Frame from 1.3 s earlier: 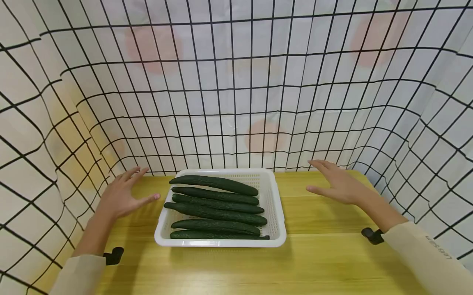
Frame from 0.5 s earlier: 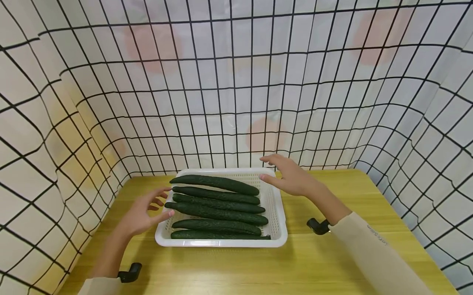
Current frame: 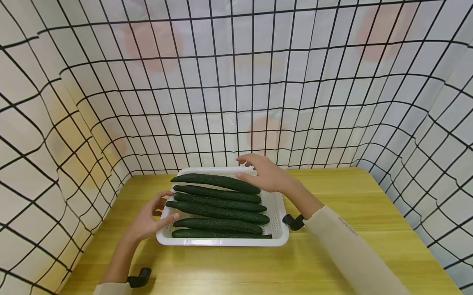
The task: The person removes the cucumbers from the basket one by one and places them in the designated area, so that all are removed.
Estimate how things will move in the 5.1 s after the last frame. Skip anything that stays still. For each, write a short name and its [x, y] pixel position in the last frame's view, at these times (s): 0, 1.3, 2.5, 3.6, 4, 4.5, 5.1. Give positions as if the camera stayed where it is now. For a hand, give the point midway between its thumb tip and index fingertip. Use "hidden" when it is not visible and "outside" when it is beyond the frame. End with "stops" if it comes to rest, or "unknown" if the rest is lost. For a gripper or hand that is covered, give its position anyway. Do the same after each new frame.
dark green cucumber: [217, 180] [216, 181] [218, 185] [250, 167] [279, 168] [309, 172] [339, 181]
right hand: [240, 167] [228, 182] [223, 184] [259, 168] [285, 169] [313, 172] [343, 182]

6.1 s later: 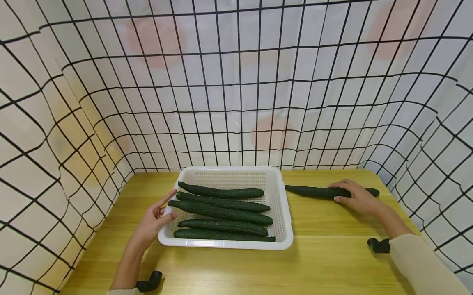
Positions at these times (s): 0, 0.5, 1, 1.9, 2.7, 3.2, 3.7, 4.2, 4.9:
right hand: [334, 192] [333, 184] [319, 172] [260, 165] [233, 176] [232, 183] [235, 191] [237, 196] [235, 193]

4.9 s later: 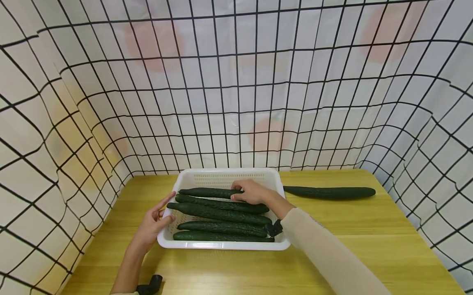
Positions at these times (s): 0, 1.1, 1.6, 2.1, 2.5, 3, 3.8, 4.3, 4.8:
dark green cucumber: [220, 193] [228, 175] [257, 172] [287, 177] [314, 180] [338, 193] [335, 202] stops
right hand: [234, 194] [245, 174] [274, 171] [304, 176] [329, 180] [353, 189] [345, 200] [342, 201] [344, 197]

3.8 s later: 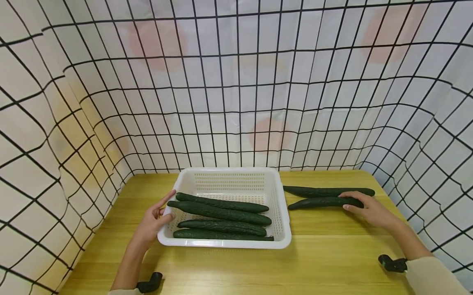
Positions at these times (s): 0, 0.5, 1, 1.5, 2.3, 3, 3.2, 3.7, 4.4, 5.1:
right hand: [344, 201] [341, 202] [343, 198] [333, 189] [288, 180] [258, 185] [251, 187] [241, 193] [237, 203] [239, 205]

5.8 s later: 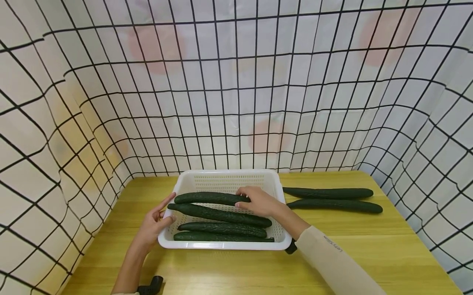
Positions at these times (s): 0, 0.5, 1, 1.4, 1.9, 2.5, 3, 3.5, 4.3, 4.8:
dark green cucumber: [225, 198] [228, 192] [236, 184] [254, 185] [287, 186] [326, 192] [353, 201] [348, 211] [344, 213] [344, 213]
right hand: [238, 199] [241, 190] [249, 184] [267, 184] [298, 185] [338, 191] [365, 201] [360, 210] [354, 212] [349, 206]

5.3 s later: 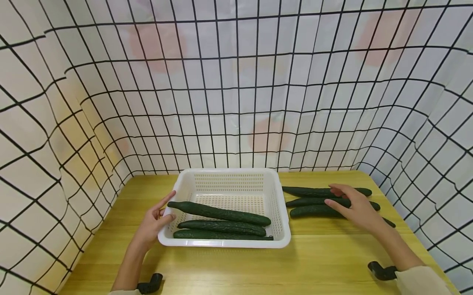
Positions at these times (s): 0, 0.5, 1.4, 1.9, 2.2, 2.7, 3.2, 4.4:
dark green cucumber: [220, 213] [220, 213] [220, 213] [220, 213] [220, 213] [220, 214] [218, 213] [220, 200]
right hand: [331, 193] [306, 186] [252, 193] [237, 196] [234, 200] [233, 212] [233, 214] [236, 199]

